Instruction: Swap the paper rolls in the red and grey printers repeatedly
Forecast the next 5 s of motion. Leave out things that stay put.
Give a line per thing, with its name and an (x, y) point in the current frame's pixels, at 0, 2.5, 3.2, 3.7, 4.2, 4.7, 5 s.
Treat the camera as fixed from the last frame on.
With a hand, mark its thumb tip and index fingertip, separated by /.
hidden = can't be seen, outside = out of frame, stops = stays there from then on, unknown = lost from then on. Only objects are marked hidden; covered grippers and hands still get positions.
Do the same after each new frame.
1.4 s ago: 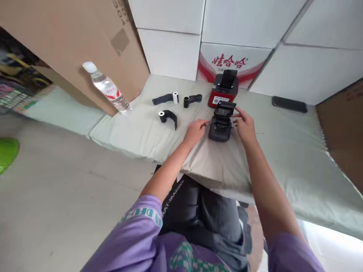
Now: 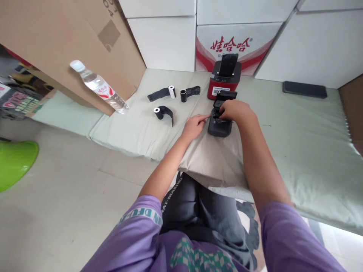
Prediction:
black paper roll with white end: (220, 113) (181, 107) stops
black paper roll with dark end: (184, 96) (184, 96) (218, 95) (222, 114) (222, 114) hidden hidden
left hand: (201, 121)/(211, 116) (211, 122)/(213, 114) (207, 121)/(210, 122) (207, 121)/(213, 113) (214, 118)/(216, 118) (216, 117)/(217, 115) (213, 118)/(218, 114)
right hand: (221, 118)/(219, 115) (184, 93)/(183, 81) (220, 98)/(221, 91) (224, 117)/(222, 112) (233, 96)/(234, 90) (223, 108)/(224, 104) (224, 112)/(223, 107)

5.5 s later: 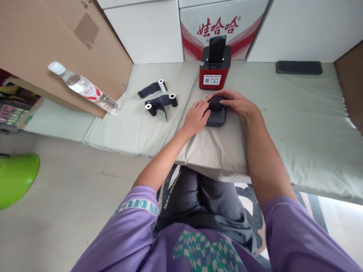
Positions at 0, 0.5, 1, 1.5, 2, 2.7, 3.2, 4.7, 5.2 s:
small grey printer: (216, 113) (215, 112) (214, 111) (216, 111) (216, 112) (216, 112) hidden (247, 77) (247, 77)
red printer with black lid: (215, 69) (215, 69) (215, 69) (215, 69) (215, 69) (215, 69) (215, 69) (214, 72) (216, 98)
left hand: (208, 111)/(213, 108) (204, 108)/(211, 103) (200, 108)/(203, 109) (195, 115)/(206, 111) (198, 113)/(208, 100) (198, 112)/(205, 99) (198, 112)/(203, 102) (204, 71)/(207, 66) (202, 105)/(203, 92)
right hand: (217, 104)/(215, 96) (222, 99)/(221, 92) (223, 93)/(219, 94) (230, 91)/(220, 92) (219, 100)/(217, 94) (223, 109)/(229, 99) unknown

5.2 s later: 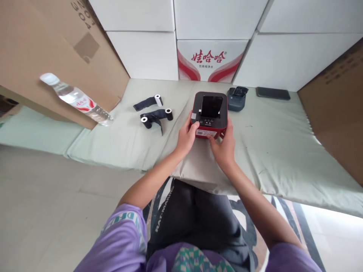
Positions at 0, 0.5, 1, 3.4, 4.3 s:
left hand: (197, 121)/(198, 109) (189, 110)/(194, 100) (198, 109)/(201, 100) (199, 113)/(199, 96) (197, 117)/(203, 99)
right hand: (210, 137)/(225, 115) (222, 125)/(233, 111) (231, 111)/(225, 107) (231, 110)/(221, 106) (227, 111)/(223, 106)

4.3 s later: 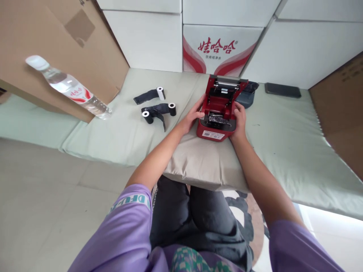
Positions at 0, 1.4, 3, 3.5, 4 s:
black paper roll with white end: (172, 110) (172, 110) (173, 108) (233, 81) (226, 85)
black paper roll with white end: (217, 117) (234, 59) hidden (176, 99) (176, 99)
left hand: (204, 113)/(210, 93) (205, 106)/(210, 98) (207, 105)/(212, 101) (206, 105)/(209, 99) (204, 106)/(208, 99)
right hand: (236, 107)/(231, 102) (209, 58)/(215, 47) (174, 111)/(173, 106) (230, 81)/(235, 80) (224, 87)/(232, 75)

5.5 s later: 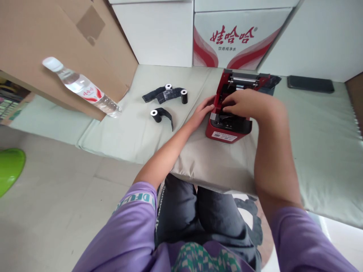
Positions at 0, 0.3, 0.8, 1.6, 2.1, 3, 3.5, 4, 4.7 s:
left hand: (215, 105)/(218, 96) (221, 115)/(225, 102) (225, 123)/(227, 123) (228, 120)/(234, 119) (216, 120)/(221, 97) (215, 104)/(215, 95) stops
right hand: (227, 109)/(223, 112) (274, 68)/(266, 72) (261, 85)/(256, 89) (246, 101)/(251, 101) (240, 102)/(244, 101) (236, 106)/(236, 100) (241, 98)/(241, 95) (236, 113)/(242, 116) (230, 115)/(235, 115)

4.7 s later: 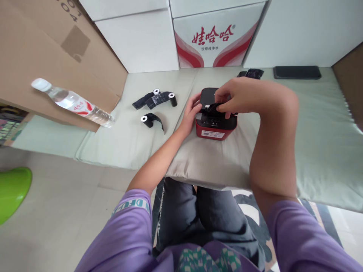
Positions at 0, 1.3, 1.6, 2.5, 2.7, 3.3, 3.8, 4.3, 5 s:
small grey printer: (250, 76) (250, 76) (250, 76) (250, 76) (253, 79) (239, 94) (205, 119) (210, 117) (208, 118)
red printer with black lid: (216, 114) (217, 114) (217, 114) (213, 76) stops
left hand: (201, 104)/(202, 94) (204, 104)/(202, 94) (202, 112)/(204, 102) unknown
right hand: (214, 113)/(219, 112) (222, 105)/(223, 91) (220, 126)/(229, 103) (212, 85)/(222, 70) (244, 69)/(256, 66) (225, 104)/(250, 86) (199, 123)/(218, 106) (199, 125)/(220, 103) (199, 124)/(223, 100)

